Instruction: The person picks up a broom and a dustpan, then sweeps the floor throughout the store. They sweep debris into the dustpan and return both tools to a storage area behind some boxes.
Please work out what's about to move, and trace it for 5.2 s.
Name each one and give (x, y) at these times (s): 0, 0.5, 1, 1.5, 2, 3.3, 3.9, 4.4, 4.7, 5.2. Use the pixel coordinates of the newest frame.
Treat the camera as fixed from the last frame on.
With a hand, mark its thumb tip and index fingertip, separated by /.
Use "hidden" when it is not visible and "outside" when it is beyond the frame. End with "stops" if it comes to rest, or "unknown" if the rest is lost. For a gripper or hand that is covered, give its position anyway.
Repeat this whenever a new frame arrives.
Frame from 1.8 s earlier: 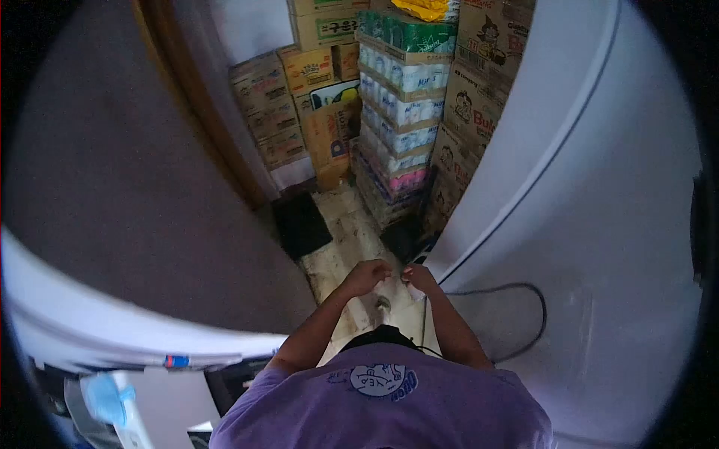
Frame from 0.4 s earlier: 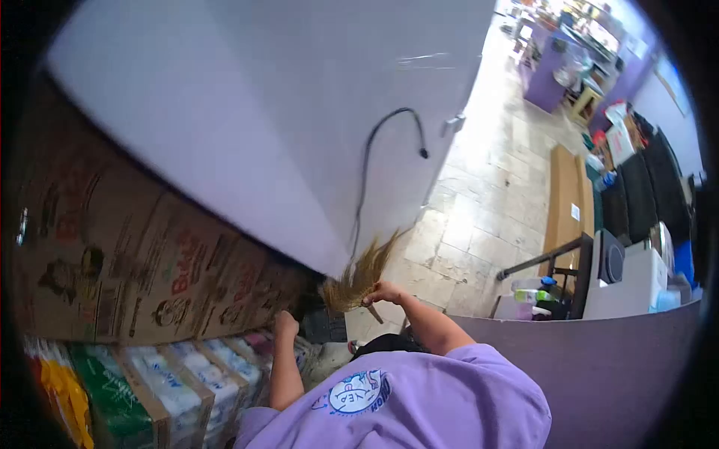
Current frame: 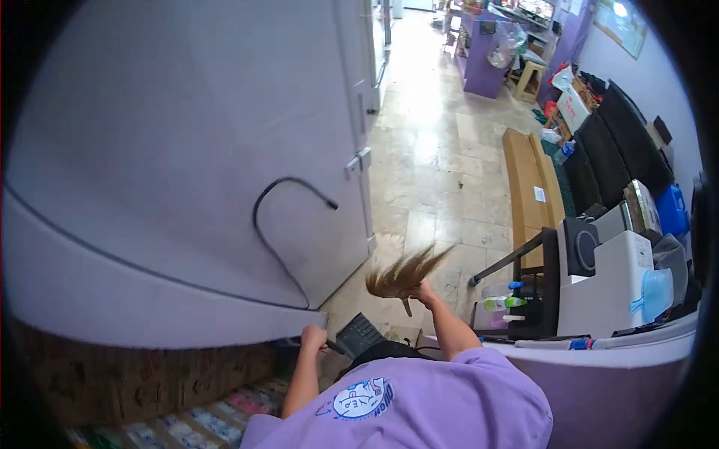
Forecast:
straw broom with wooden handle: (399, 284) (474, 215) (497, 164) (477, 110) (456, 78) (418, 3) (416, 0) (422, 0) outside outside
dark long-handled dustpan: (356, 337) (427, 214) (426, 163) (403, 145) (401, 138) hidden hidden hidden hidden hidden
left hand: (321, 334)/(321, 340) (403, 223)/(400, 229) (415, 163)/(414, 165) (398, 151)/(399, 153) (390, 142)/(386, 146) (426, 1)/(427, 1) (412, 5)/(412, 7) (414, 5)/(414, 7) (411, 6)/(411, 7) outside
right hand: (404, 293)/(404, 287) (470, 224)/(474, 220) (493, 169)/(496, 166) (477, 113)/(477, 112) (455, 81)/(455, 80) (435, 35)/(436, 36) (433, 14)/(435, 16) (427, 6)/(425, 7) (428, 2)/(427, 2) outside

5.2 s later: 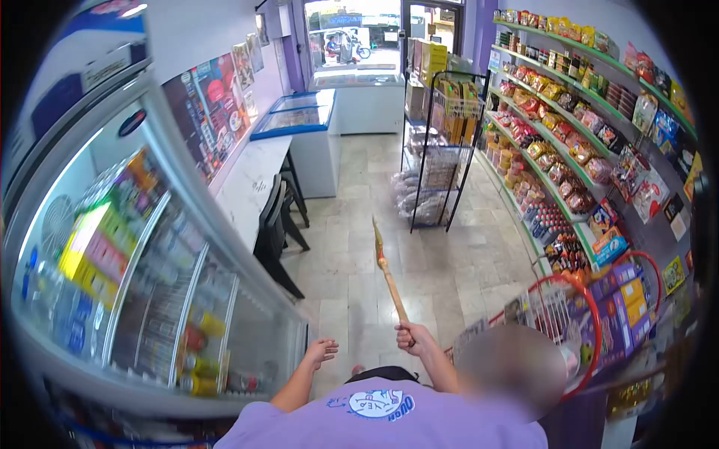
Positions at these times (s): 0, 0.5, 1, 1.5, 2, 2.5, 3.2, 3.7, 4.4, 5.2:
straw broom with wooden handle: (385, 268) (370, 166) (354, 124) (361, 101) (373, 86) (402, 83) (436, 81) (460, 89) (447, 94) (435, 95)
left hand: (331, 342)/(334, 342) (372, 204)/(375, 207) (333, 153)/(336, 154) (353, 113)/(355, 115) (352, 102)/(353, 102) (383, 88)/(384, 90) (414, 85)/(415, 87) (433, 82)/(434, 84) (441, 93)/(441, 94) (439, 98)/(439, 99)
right hand: (402, 322)/(398, 329) (386, 196)/(384, 200) (364, 139)/(362, 142) (367, 113)/(365, 115) (376, 95)/(374, 96) (397, 90)/(396, 91) (433, 85)/(434, 86) (460, 92)/(462, 94) (459, 95)/(459, 96) (446, 97)/(445, 98)

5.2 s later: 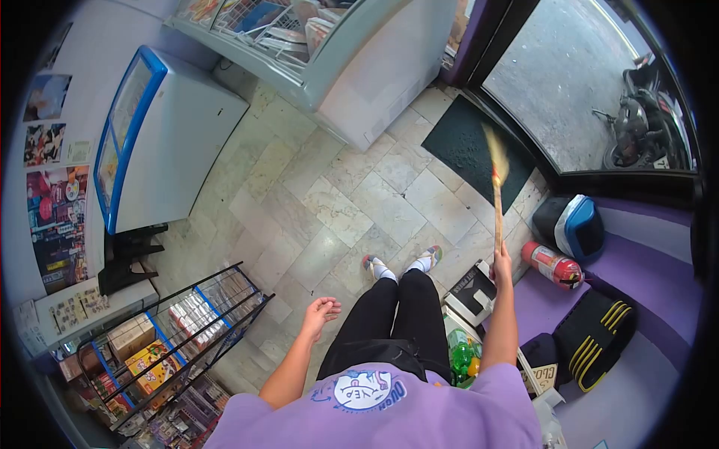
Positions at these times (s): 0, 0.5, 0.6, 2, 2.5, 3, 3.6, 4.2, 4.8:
straw broom with wooden handle: (498, 189) (354, 215) (380, 182) (426, 134) (296, 235) (402, 248) (360, 316) (269, 272) (345, 337)
left hand: (329, 304)/(333, 302) (302, 303)/(305, 300) (304, 295)/(307, 292) (372, 285)/(375, 280) (409, 337)/(408, 332) (443, 297)/(441, 293) (445, 318)/(442, 314) (411, 374)/(410, 369) (397, 378)/(397, 373)
right hand: (495, 252)/(500, 241) (390, 246)/(389, 239) (432, 236)/(429, 225) (438, 162)/(438, 160) (354, 237)/(360, 236) (397, 229)/(397, 227) (384, 281)/(377, 283) (292, 268)/(291, 269) (348, 323)/(349, 323)

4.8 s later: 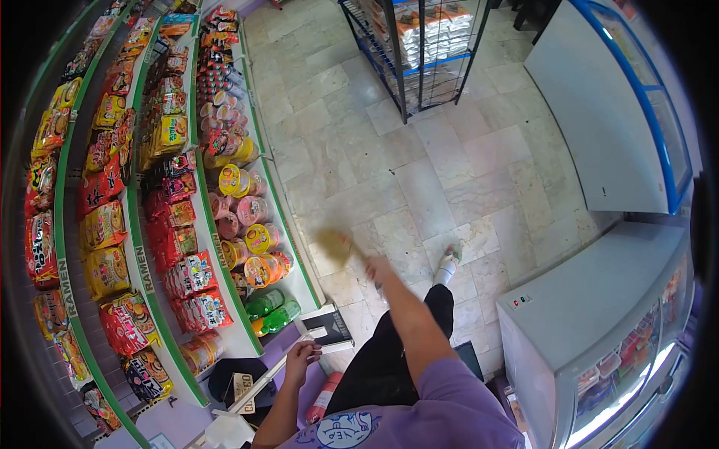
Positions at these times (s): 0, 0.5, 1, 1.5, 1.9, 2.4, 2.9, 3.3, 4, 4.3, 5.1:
straw broom with wooden handle: (351, 249) (509, 160) (463, 233) (544, 157) (510, 306) (535, 167) (612, 196) (583, 179) (609, 214) (584, 139) (557, 85)
left hand: (310, 348)/(314, 345) (361, 328)/(364, 325) (418, 272)/(420, 270) (467, 211)/(467, 212) (486, 161)/(485, 165) (470, 139)/(468, 142) (535, 159)/(533, 162) (553, 172)/(551, 175) (561, 131)/(560, 134) (544, 97)/(544, 101) (549, 68)/(549, 71)
right hand: (368, 263)/(368, 265) (513, 193)/(513, 193) (481, 260)/(482, 258) (539, 205)/(541, 196) (489, 366)/(487, 368) (506, 160)/(508, 160) (602, 256)/(605, 244) (563, 190)/(564, 190) (607, 234)/(606, 238) (570, 150)/(570, 153) (559, 97)/(559, 99)

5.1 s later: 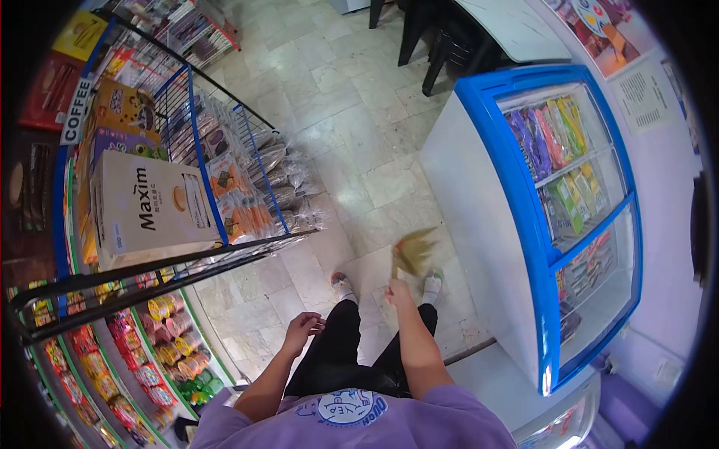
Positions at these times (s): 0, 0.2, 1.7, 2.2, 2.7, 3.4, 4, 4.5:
straw broom with wooden handle: (399, 255) (388, 213) (349, 338) (357, 175) (329, 180) (339, 125) (328, 428) (302, 409)
left hand: (314, 320)/(319, 318) (337, 325)/(341, 323) (357, 398)/(358, 393) (355, 354)/(356, 349) (359, 293)/(360, 290) (359, 316)/(361, 312) (328, 424)/(328, 419) (303, 432)/(302, 429)
right hand: (391, 280)/(390, 281) (392, 236)/(393, 240) (398, 349)/(395, 343) (385, 178)/(386, 176) (395, 193)/(389, 188) (377, 168)/(375, 167) (352, 406)/(353, 403) (308, 395)/(307, 392)

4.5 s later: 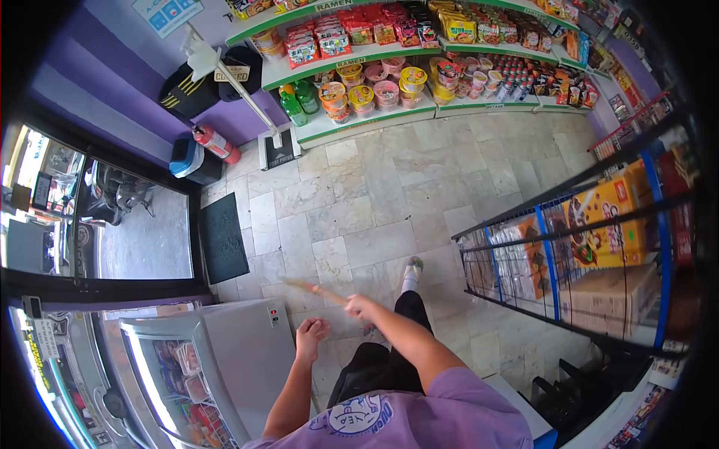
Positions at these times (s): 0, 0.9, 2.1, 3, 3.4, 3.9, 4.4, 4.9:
straw broom with wooden handle: (321, 292) (349, 168) (462, 105) (525, 142) (572, 162) (531, 102) (604, 178) (573, 116)
left hand: (318, 322)/(321, 320) (374, 190)/(377, 191) (429, 82)/(427, 87) (497, 73)/(495, 77) (502, 51)/(502, 54) (531, 59)/(531, 62) (568, 80)/(567, 83) (587, 91)/(586, 94)
right hand: (348, 309)/(347, 304) (377, 189)/(375, 189) (469, 127)/(471, 129) (527, 156)/(525, 156) (553, 156)/(549, 157) (529, 110)/(528, 111) (596, 175)/(594, 173) (565, 121)/(565, 122)

